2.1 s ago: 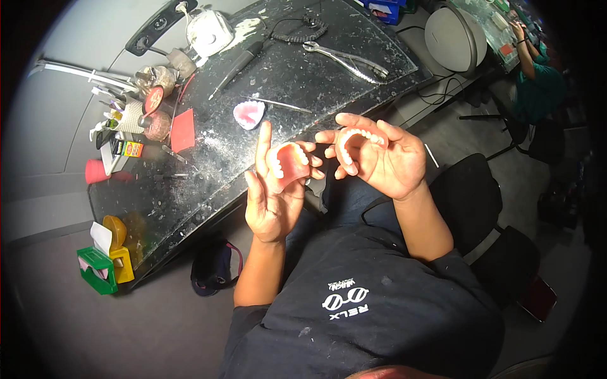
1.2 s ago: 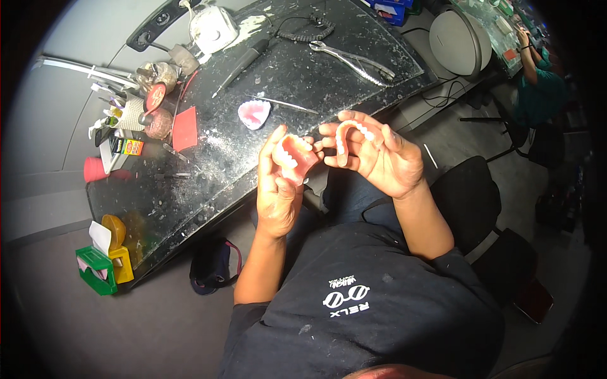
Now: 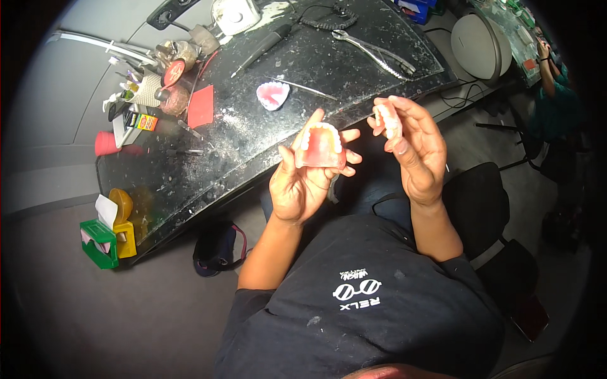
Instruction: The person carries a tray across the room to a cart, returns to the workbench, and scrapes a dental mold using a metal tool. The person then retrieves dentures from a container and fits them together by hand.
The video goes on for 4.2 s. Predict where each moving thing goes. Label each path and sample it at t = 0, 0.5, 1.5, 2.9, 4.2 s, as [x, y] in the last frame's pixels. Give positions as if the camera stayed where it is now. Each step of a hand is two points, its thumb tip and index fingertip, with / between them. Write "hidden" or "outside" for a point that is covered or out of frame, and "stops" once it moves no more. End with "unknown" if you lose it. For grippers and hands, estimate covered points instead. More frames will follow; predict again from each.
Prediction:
upper denture with full pink palate: [321, 147] [314, 149] [306, 153] [293, 149] [332, 144]
U-shaped lower denture: [390, 122] [389, 125] [383, 132] [376, 132] [346, 147]
left hand: [276, 141]/[320, 109] [267, 142]/[312, 110] [262, 139]/[314, 122] [264, 137]/[296, 124] [333, 160]/[321, 120]
right hand: [392, 141]/[394, 97] [393, 142]/[395, 99] [388, 145]/[387, 107] [381, 144]/[379, 107] [344, 172]/[356, 127]

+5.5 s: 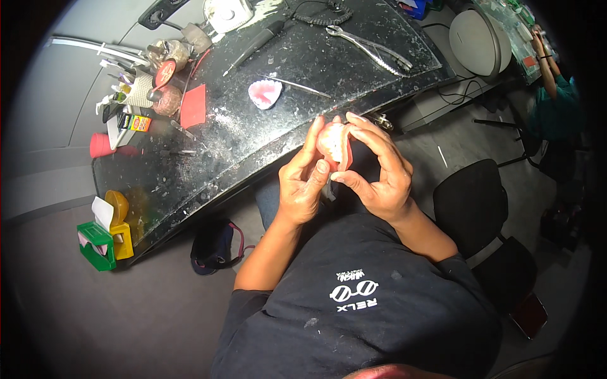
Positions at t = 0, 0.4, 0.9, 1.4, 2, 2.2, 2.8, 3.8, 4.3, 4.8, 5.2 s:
upper denture with full pink palate: [329, 143] [328, 143] [319, 150] [310, 157] [312, 175] [318, 168] [321, 166] [318, 159] [319, 158] [320, 160] [326, 173]
U-shaped lower denture: [344, 147] [342, 149] [329, 159] [318, 167] [324, 185] [324, 179] [325, 177] [322, 167] [323, 165] [324, 163] [330, 163]
left hand: [330, 159]/[318, 116] [328, 160]/[315, 117] [344, 172]/[321, 129] [324, 176]/[299, 136] [329, 191]/[318, 156] [326, 182]/[328, 147] [330, 183]/[334, 145] [330, 170]/[329, 143] [328, 166]/[328, 143] [325, 162]/[329, 146] [325, 160]/[334, 152]
right hand: [337, 174]/[356, 125] [335, 173]/[353, 127] [332, 171]/[337, 150] [334, 175]/[347, 151] [340, 173]/[347, 161] [343, 168]/[345, 160] [345, 174]/[346, 166] [339, 173]/[343, 164] [339, 173]/[344, 164] [338, 175]/[345, 163] [340, 171]/[348, 158]

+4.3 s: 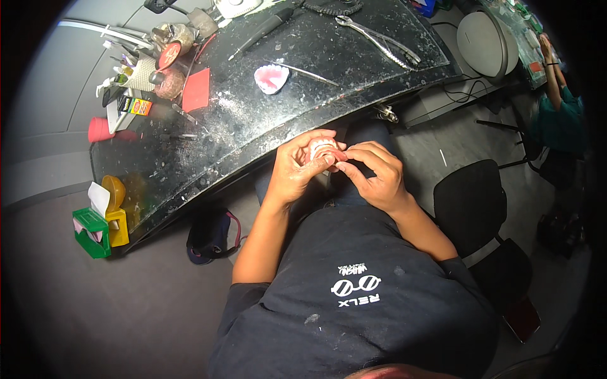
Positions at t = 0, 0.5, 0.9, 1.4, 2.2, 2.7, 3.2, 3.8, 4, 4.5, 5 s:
upper denture with full pink palate: [323, 146] [324, 149] [331, 161] [330, 151] [328, 153] [327, 157] [329, 159] [333, 160] [337, 169] [332, 175] [332, 181]
U-shaped lower denture: [327, 153] [329, 152] [334, 152] [336, 150] [337, 155] [336, 159] [338, 159] [339, 160] [344, 164] [337, 166] [330, 169]
left hand: [333, 154]/[334, 131] [329, 150]/[334, 135] [329, 148]/[339, 141] [338, 149]/[338, 139] [342, 153]/[337, 139] [344, 157]/[333, 139] [344, 158]/[336, 143] [344, 157]/[338, 146] [332, 146]/[341, 147] [306, 139]/[343, 151] [293, 135]/[351, 154]
right hand: [344, 162]/[349, 153] [343, 164]/[350, 153] [345, 160]/[353, 147] [353, 149]/[356, 146] [355, 154]/[358, 149] [355, 155]/[359, 155] [356, 158]/[359, 159] [354, 161]/[358, 162] [355, 160]/[355, 161] [366, 153]/[356, 154] [384, 151]/[379, 163]

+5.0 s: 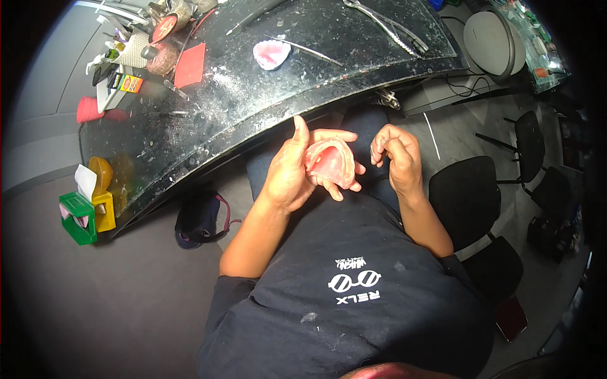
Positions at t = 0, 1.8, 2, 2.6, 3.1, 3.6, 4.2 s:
upper denture with full pink palate: [331, 164] [290, 138] [293, 137] [306, 141] [307, 148] [309, 148] [311, 146]
U-shaped lower denture: [330, 151] [373, 128] [373, 128] [374, 131] stops
left hand: [292, 113]/[353, 137] [261, 121]/[298, 122] [275, 115]/[313, 117] [268, 112]/[318, 107] [262, 118]/[319, 105] [265, 118]/[322, 103] [260, 120]/[321, 107]
right hand: [386, 137]/[380, 149] [378, 126]/[375, 117] stops

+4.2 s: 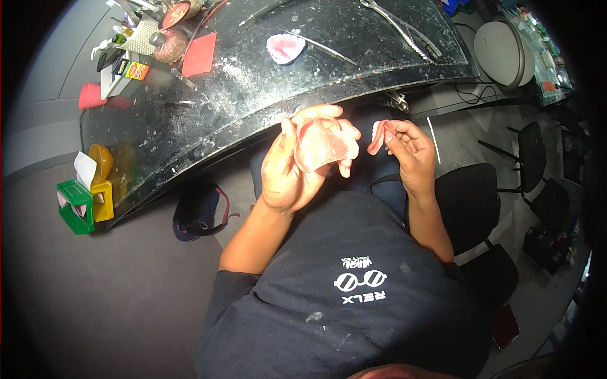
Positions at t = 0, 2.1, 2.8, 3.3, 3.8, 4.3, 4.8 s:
upper denture with full pink palate: [324, 144] [305, 146] [328, 136] [329, 138] [323, 137] [327, 149] [326, 147]
U-shaped lower denture: [380, 135] [381, 135] [372, 195] [340, 195] [369, 201] [398, 162] [399, 142]
left hand: [273, 114]/[336, 105] [265, 109]/[322, 95] [293, 115]/[331, 97] [300, 122]/[333, 97] [284, 115]/[328, 93] [289, 123]/[332, 103] [288, 121]/[333, 102]
right hand: [387, 132]/[384, 123] [388, 132]/[386, 124] [378, 177]/[375, 138] [350, 188]/[347, 130] [369, 188]/[361, 175] [386, 164]/[373, 145] [393, 145]/[380, 129]

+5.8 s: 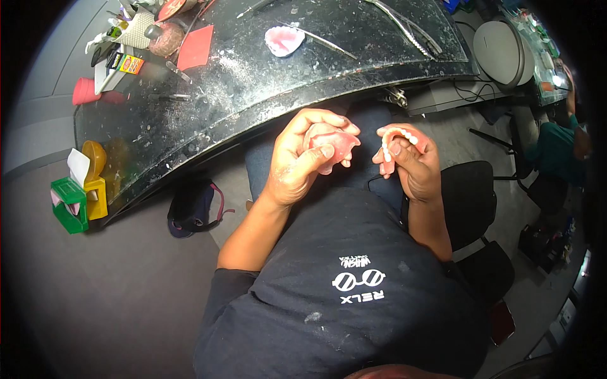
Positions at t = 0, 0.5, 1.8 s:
U-shaped lower denture: [398, 139] [368, 133] [366, 139]
left hand: [331, 145]/[338, 117] [349, 151]/[349, 134] [294, 108]/[344, 120]
right hand: [391, 142]/[381, 129] [379, 137]/[383, 125] [385, 141]/[381, 126]

